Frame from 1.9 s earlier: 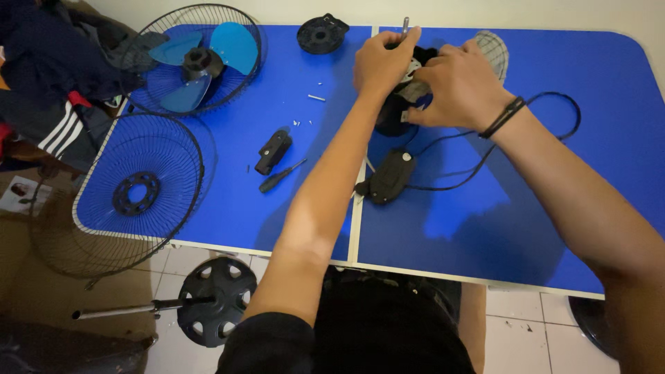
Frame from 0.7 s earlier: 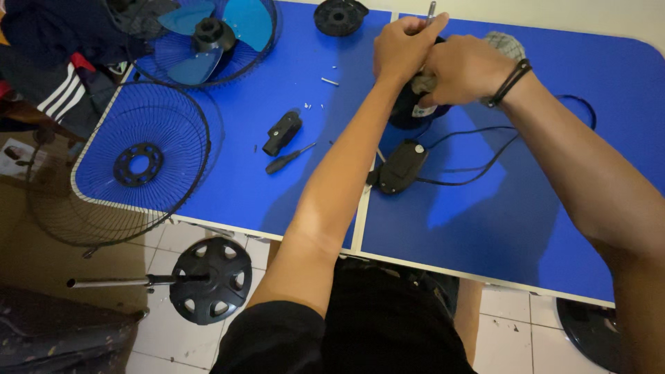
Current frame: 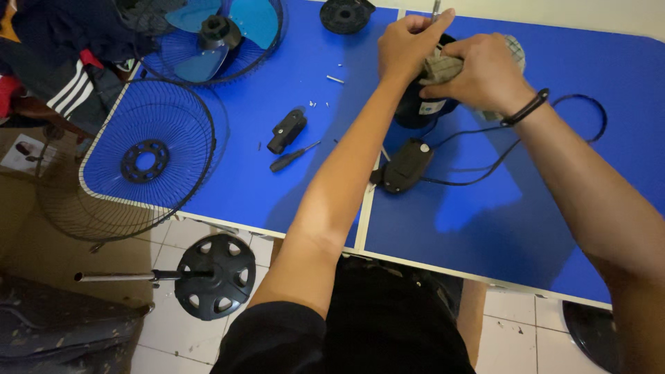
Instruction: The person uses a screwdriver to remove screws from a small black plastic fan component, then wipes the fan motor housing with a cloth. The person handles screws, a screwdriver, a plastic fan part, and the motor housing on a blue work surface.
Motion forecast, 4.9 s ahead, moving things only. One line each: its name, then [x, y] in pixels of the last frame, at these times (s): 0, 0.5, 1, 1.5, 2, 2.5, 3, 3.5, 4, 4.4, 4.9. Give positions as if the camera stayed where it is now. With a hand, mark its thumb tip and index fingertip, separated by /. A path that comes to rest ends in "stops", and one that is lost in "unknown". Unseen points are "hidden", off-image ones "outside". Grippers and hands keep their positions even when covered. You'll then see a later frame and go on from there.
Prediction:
black fan motor housing: [426, 88] [423, 90] [425, 88] [425, 85] [418, 80] [431, 63] [429, 58] [428, 61] [436, 52] [438, 53] [436, 65]
grey checkered cloth: [468, 69] [471, 65] [495, 61] [482, 70] [512, 72] [485, 95] [481, 97] [478, 103] [476, 99] [469, 95] [424, 84]
left hand: [451, 16]/[434, 28] [454, 27]/[437, 32] [456, 38]/[427, 43] [433, 53]/[431, 30] [439, 106]/[408, 30] [427, 97]/[407, 47] [425, 91]/[397, 42] [428, 97]/[408, 51] [426, 102]/[411, 69] [424, 100]/[413, 68] [426, 103]/[397, 61]
right hand: [426, 95]/[442, 69] [429, 104]/[443, 73] [465, 61]/[485, 39] [457, 56]/[466, 31] [429, 63]/[433, 51] [390, 82]/[407, 78] [402, 77]/[411, 71] [401, 83]/[409, 78] [390, 75]/[408, 68] [388, 61]/[396, 53] [454, 22]/[460, 26]

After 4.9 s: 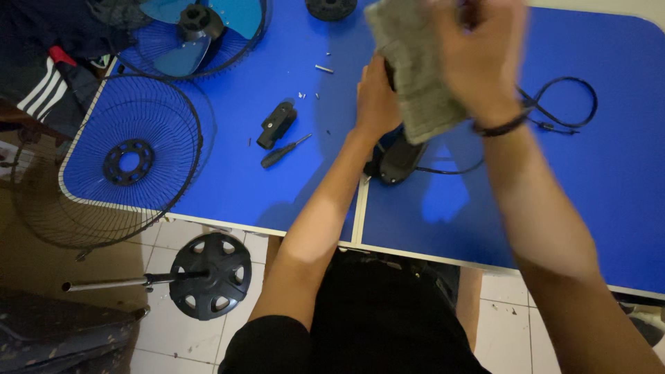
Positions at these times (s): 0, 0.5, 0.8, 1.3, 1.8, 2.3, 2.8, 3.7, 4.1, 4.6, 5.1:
black fan motor housing: [428, 51] [425, 66] [433, 72] [431, 81] [429, 81] [427, 81] [427, 81] [425, 77] [425, 78] stops
grey checkered cloth: [418, 71] [552, 34] [496, 39] [497, 53] [458, 67] [462, 71] [479, 74] [482, 77] [492, 65] [469, 70] [537, 59]
left hand: [419, 91]/[388, 49] [449, 71]/[410, 21] [459, 43]/[426, 16] [438, 23]/[425, 34] [442, 23]/[426, 35] [439, 35]/[428, 37] [441, 40]/[431, 41] [436, 37]/[430, 36] [434, 40]/[433, 36] [433, 39]/[428, 37] [422, 40]/[420, 35]
right hand: [447, 6]/[452, 10] outside outside outside/[536, 9] [480, 26]/[475, 39] [496, 27]/[488, 61] [518, 26]/[488, 37] [511, 27]/[486, 37] [532, 22]/[513, 26] [463, 51]/[481, 66] [611, 9]/outside

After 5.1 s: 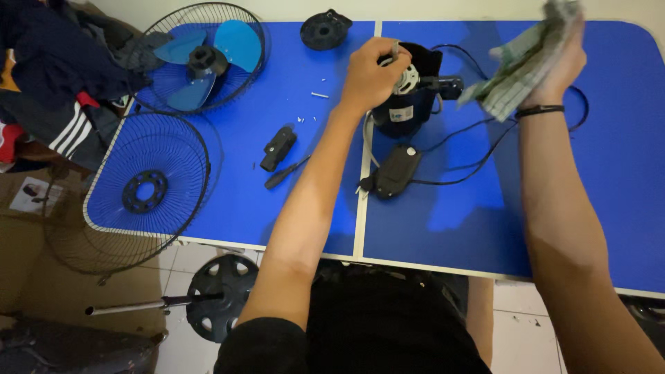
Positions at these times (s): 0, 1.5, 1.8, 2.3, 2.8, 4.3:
grey checkered cloth: [519, 66] [462, 117] [457, 125] [464, 127] [461, 117] [422, 60]
left hand: [404, 58]/[402, 53] [420, 55]/[408, 55] [423, 58]/[409, 57] [422, 90]/[394, 34] [422, 98]/[384, 61] [423, 109]/[378, 67]
right hand: [584, 15]/[552, 8] [438, 85]/[452, 64] [422, 111]/[442, 80] [423, 108]/[444, 77] [430, 86]/[453, 60] [432, 61]/[435, 53]

